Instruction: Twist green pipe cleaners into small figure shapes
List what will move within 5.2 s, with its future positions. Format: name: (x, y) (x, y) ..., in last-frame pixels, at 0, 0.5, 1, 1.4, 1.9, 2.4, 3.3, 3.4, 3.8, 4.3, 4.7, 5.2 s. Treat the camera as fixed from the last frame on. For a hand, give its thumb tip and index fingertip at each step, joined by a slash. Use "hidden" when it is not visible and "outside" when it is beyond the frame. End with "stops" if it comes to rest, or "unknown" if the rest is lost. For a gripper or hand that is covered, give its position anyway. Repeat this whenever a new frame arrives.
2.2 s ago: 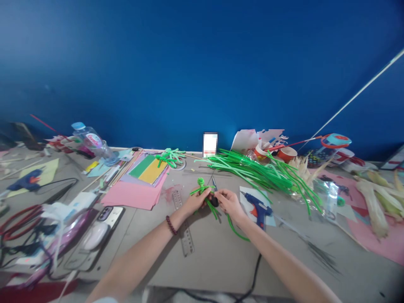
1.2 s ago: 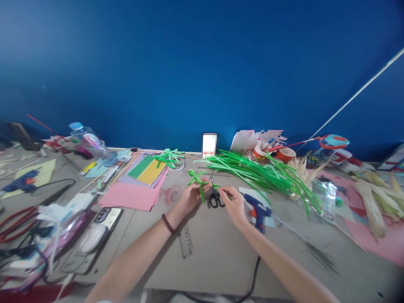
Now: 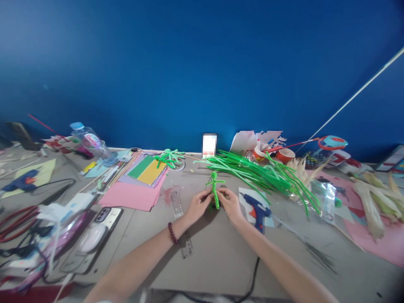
left hand: (216, 195)/(218, 191) (212, 192)/(215, 195) (212, 192)/(211, 190) (214, 193)/(212, 192) (213, 193)/(213, 195) (213, 193)/(210, 192) (215, 196)/(215, 193) (215, 196)/(215, 193) (216, 198)/(216, 195) (214, 196)/(214, 195) (207, 189)/(212, 193) (215, 195)/(214, 196)

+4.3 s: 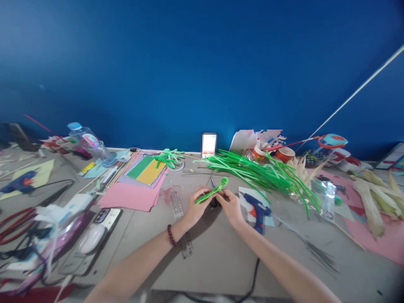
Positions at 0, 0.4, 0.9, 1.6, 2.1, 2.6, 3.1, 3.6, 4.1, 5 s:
green pipe cleaner figure: (213, 192) (215, 190) (210, 190) (205, 189) (204, 188) (204, 191) (207, 191) (207, 192) (206, 192) (204, 191)
left hand: (214, 195)/(213, 194) (206, 189)/(212, 193) (215, 195)/(214, 195) (209, 190)/(209, 189) (211, 191)/(209, 189) (210, 190)/(211, 193) (212, 192)/(214, 190) stops
right hand: (216, 194)/(216, 196) (219, 193)/(218, 194) (219, 196)/(214, 195) (214, 201)/(207, 196) (216, 201)/(208, 195) (217, 199)/(209, 193) (216, 195)/(213, 194) (217, 195)/(213, 194) (216, 196)/(211, 194) (216, 197)/(210, 196)

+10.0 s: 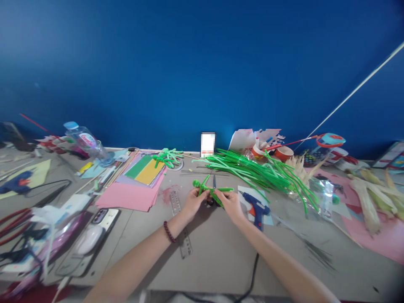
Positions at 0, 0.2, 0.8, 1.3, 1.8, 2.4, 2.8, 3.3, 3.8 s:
right hand: (215, 191)/(215, 201) (214, 192)/(214, 200) (214, 199)/(208, 197) (214, 193)/(214, 195) (215, 190)/(216, 194) (215, 191)/(213, 193) (212, 196)/(211, 200) (211, 200)/(206, 194) (213, 199)/(208, 197)

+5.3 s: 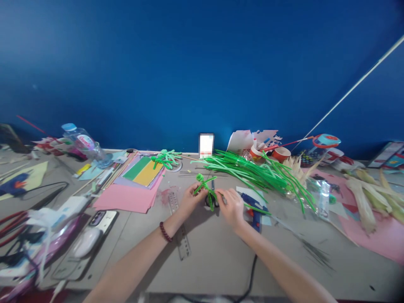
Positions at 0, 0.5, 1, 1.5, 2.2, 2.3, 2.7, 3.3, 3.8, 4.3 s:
left hand: (207, 191)/(205, 190) (208, 192)/(206, 191) (208, 193)/(207, 192) (206, 190)/(203, 188) (207, 191)/(208, 191) (206, 190)/(207, 190) (206, 186)/(204, 183) (208, 191)/(207, 186) (207, 190)/(204, 189) (211, 197)/(209, 198)
right hand: (218, 193)/(214, 193) (215, 192)/(211, 194) (209, 200)/(209, 209) (204, 209)/(202, 203) (223, 189)/(218, 189) (222, 189)/(217, 190) (213, 201)/(213, 207) (218, 201)/(213, 203) (206, 207)/(207, 215) (220, 196)/(216, 203)

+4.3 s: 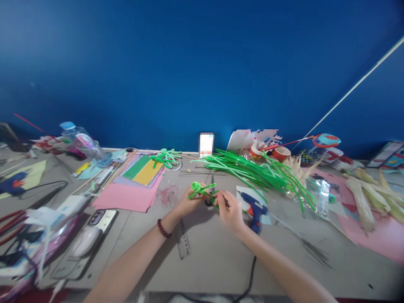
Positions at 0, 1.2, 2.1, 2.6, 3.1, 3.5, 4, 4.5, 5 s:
green pipe cleaner figure: (203, 191) (205, 190) (205, 194) (205, 198) stops
left hand: (211, 197)/(209, 197) (207, 188)/(206, 189) (188, 174)/(197, 187) (208, 201)/(208, 201) (213, 202)/(213, 208) (213, 200)/(212, 205) (209, 196)/(211, 203) stops
right hand: (220, 195)/(216, 202) (213, 193)/(213, 194) (216, 193)/(214, 195) (211, 196)/(209, 197) (210, 196)/(211, 199) (213, 194)/(210, 192) (214, 192)/(213, 194) (212, 196)/(211, 198) (212, 195)/(210, 196)

